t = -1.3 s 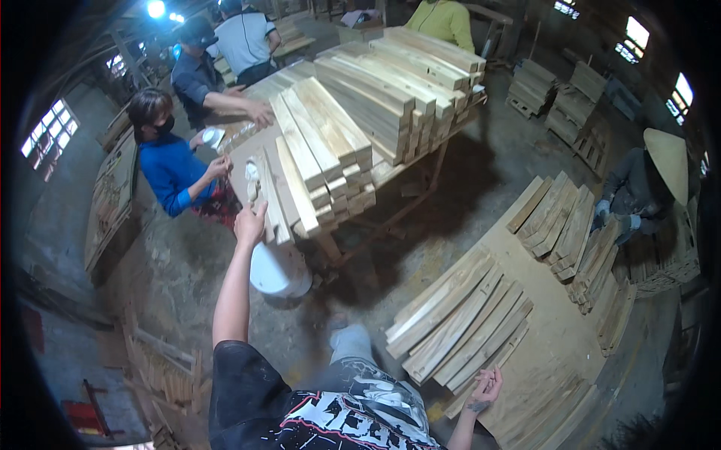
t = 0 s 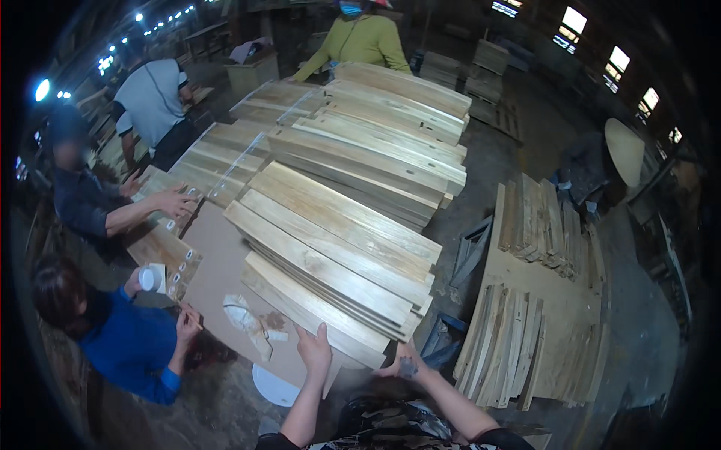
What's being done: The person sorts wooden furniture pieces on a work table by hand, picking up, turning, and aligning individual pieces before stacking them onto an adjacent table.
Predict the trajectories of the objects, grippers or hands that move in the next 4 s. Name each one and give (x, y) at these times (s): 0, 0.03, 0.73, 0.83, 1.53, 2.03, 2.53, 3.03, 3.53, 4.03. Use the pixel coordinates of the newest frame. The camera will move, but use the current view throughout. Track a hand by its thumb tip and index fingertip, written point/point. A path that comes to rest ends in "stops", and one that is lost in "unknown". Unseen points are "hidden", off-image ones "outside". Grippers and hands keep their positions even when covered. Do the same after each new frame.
pale wooden plank: (306, 318) (308, 316) (338, 298) (338, 298) (338, 298) hidden hidden hidden hidden hidden
left hand: (324, 327)/(300, 320) (326, 325)/(301, 318) (391, 338)/(390, 322) (428, 349)/(428, 336) (485, 423)/(479, 415) (520, 393)/(517, 389) (528, 375)/(523, 372) (546, 390)/(539, 387) (527, 393)/(518, 391) (548, 388)/(541, 386)
right hand: (375, 373)/(388, 326) (377, 369)/(388, 321) (444, 436)/(460, 426) outside unknown

